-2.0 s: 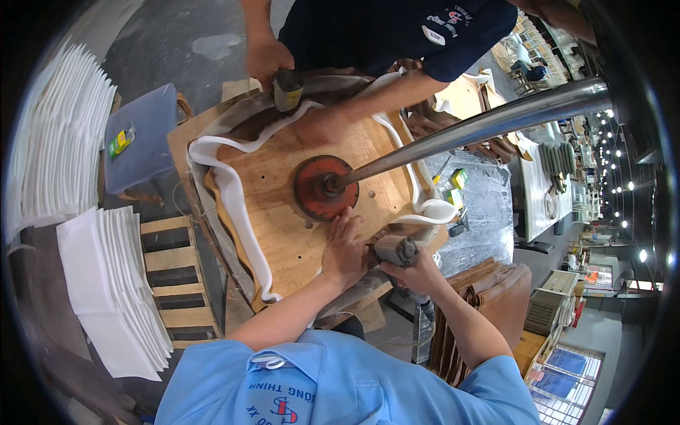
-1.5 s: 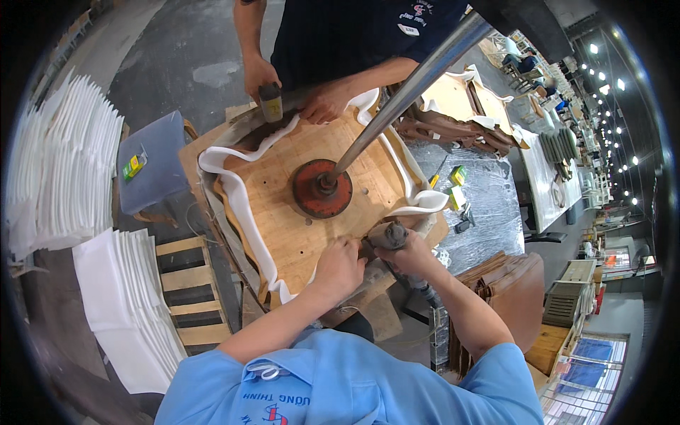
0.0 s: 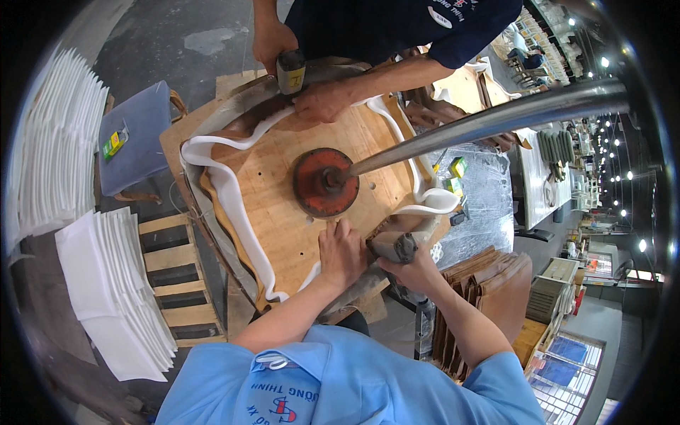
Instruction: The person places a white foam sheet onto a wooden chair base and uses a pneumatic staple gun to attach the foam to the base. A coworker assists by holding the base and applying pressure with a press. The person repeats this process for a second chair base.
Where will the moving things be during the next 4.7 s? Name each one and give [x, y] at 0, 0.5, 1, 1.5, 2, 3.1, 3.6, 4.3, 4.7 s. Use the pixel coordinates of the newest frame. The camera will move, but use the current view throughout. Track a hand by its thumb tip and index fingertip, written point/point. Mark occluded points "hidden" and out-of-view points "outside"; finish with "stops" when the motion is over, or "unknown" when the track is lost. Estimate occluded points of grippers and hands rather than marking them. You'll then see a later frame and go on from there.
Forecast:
grey pneumatic staple gun: [394, 250] [396, 252] [390, 252] [390, 257] [387, 257] [382, 260] [378, 286] [376, 269] [376, 265]
left hand: [361, 242]/[358, 242] [357, 245]/[354, 244] [357, 246]/[356, 243] [352, 248]/[350, 245] [353, 248]/[352, 245] [349, 247]/[348, 244] [261, 272]/[268, 270] outside outside
right hand: [379, 262]/[383, 246] [382, 264]/[385, 251] [374, 265]/[379, 248] [375, 269]/[378, 257] [369, 268]/[374, 252] [364, 272]/[368, 256] [360, 293]/[372, 268] [360, 281]/[365, 273] [360, 277]/[364, 269]

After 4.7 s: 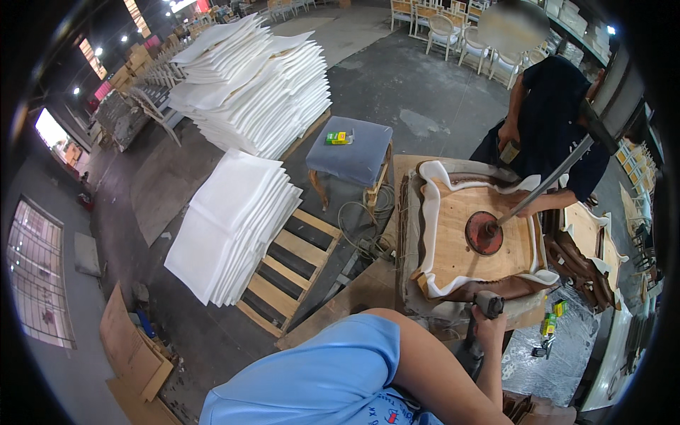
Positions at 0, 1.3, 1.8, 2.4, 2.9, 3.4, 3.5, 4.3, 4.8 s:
grey pneumatic staple gun: [487, 309] [508, 310] [509, 288] [511, 291] [511, 291] [511, 291] [511, 291] [510, 286] [541, 324]
right hand: [475, 306]/[479, 305] [506, 319]/[529, 293] [500, 288]/[508, 265] [480, 307]/[463, 323] [483, 313]/[470, 332] [493, 312]/[480, 324] [493, 311]/[481, 325] [503, 293]/[512, 280] [534, 321]/[535, 316]

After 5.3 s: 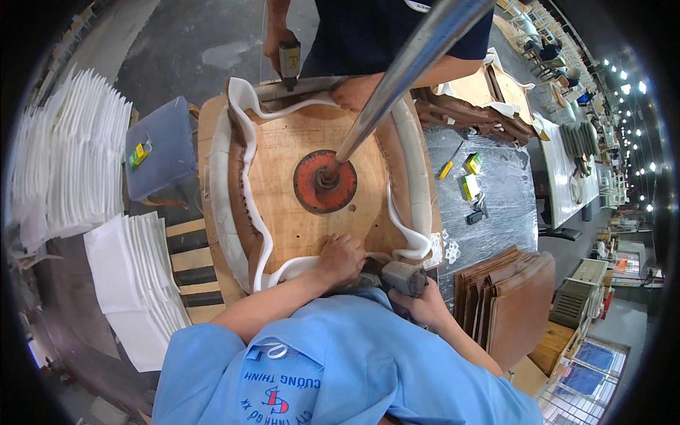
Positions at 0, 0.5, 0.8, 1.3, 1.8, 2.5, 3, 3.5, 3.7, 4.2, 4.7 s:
grey pneumatic staple gun: [405, 282] [400, 259] [399, 257] [400, 253] [406, 262] [398, 262] [381, 283] [350, 273] [348, 272] [395, 279] [396, 259]
left hand: [364, 262]/[360, 258] [369, 257]/[364, 251] [367, 253]/[367, 248] [372, 249]/[366, 251] [369, 246]/[362, 246] [316, 272]/[308, 266] [323, 264]/[315, 265] [326, 261]/[319, 262] [328, 262]/[322, 261] [367, 257]/[362, 241] [367, 247]/[367, 236]
right hand: [391, 291]/[394, 279] [384, 267]/[391, 262] [384, 263]/[390, 259] [384, 258]/[388, 255] [387, 269]/[392, 262] [381, 272]/[389, 254] [364, 286]/[371, 276] [332, 275]/[336, 275] [330, 275]/[335, 274] [378, 279]/[383, 272] [379, 261]/[384, 259]

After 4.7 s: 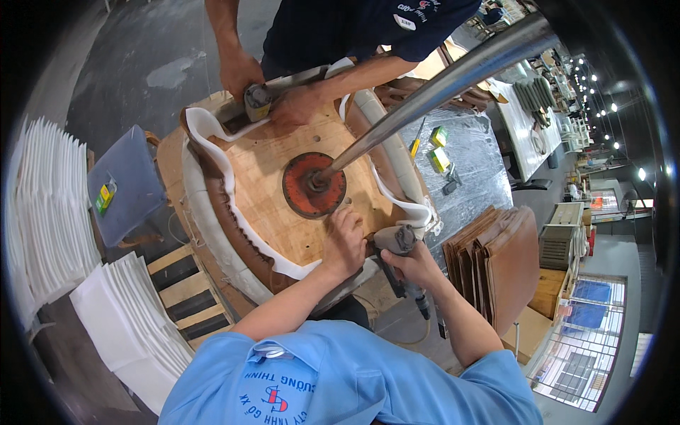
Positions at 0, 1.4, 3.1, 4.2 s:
grey pneumatic staple gun: [396, 246] [383, 250] [366, 267] [445, 243]
left hand: [365, 241]/[363, 231] [354, 245]/[351, 236] [324, 251]/[324, 245] [342, 288]/[331, 268]
right hand: [381, 252]/[384, 249] [366, 258]/[369, 249] [347, 274]/[355, 275] [443, 237]/[452, 232]

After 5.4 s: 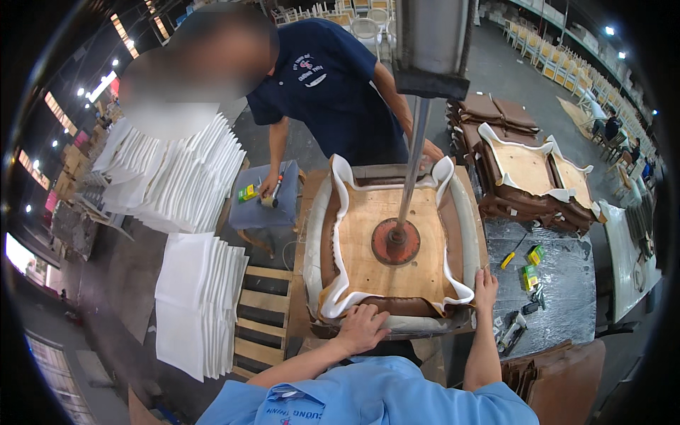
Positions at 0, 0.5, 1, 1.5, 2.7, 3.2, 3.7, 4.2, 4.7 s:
wooden chair seat with white foam and brown leather: [393, 244] [577, 182] stops
padded seat mold on wooden turntable: [391, 252] [391, 254] [391, 254] [391, 254] [391, 254] [391, 254] [378, 254] [390, 246] [388, 248]
brown leather sheet with tan backing: [565, 382] [565, 382] [565, 382] [565, 382] [573, 404] [576, 401] [566, 376] [573, 369] [573, 381]
left hand: [389, 331]/[388, 314] [380, 331]/[383, 314] [380, 331]/[383, 315] [376, 332]/[381, 317] [463, 333]/[471, 324] [452, 327]/[461, 317] [461, 319]/[464, 298] [464, 316]/[467, 293] [459, 322]/[464, 299]
right hand: [478, 269]/[485, 266] [477, 277]/[480, 277] [476, 277]/[480, 279] [478, 279]/[480, 280] [570, 374]/[569, 378] [572, 366]/[573, 369] [585, 371]/[580, 379] [593, 379]/[592, 381] unknown

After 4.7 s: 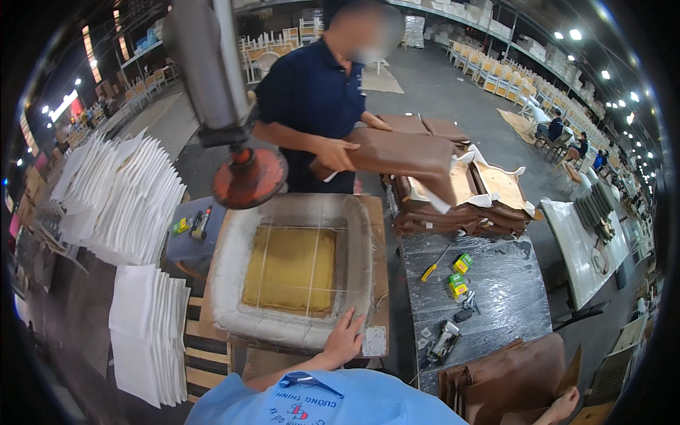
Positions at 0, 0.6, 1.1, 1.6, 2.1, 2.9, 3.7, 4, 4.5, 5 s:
padded seat mold on wooden turntable: [291, 269] [291, 270] [290, 270] [285, 270] [292, 351] stops
brown leather sheet with tan backing: [523, 382] [545, 401] [476, 377] outside [251, 384] [215, 321] [277, 259] [280, 270] [275, 275] [259, 281]
left hand: [364, 334]/[365, 312] [331, 355]/[339, 332] [304, 353]/[308, 336] [289, 356]/[288, 334] [309, 327]/[293, 297] [146, 290]/[151, 287] [211, 207]/[200, 195] [214, 312]/[210, 312] [209, 303]/[212, 308] [211, 305]/[216, 305]

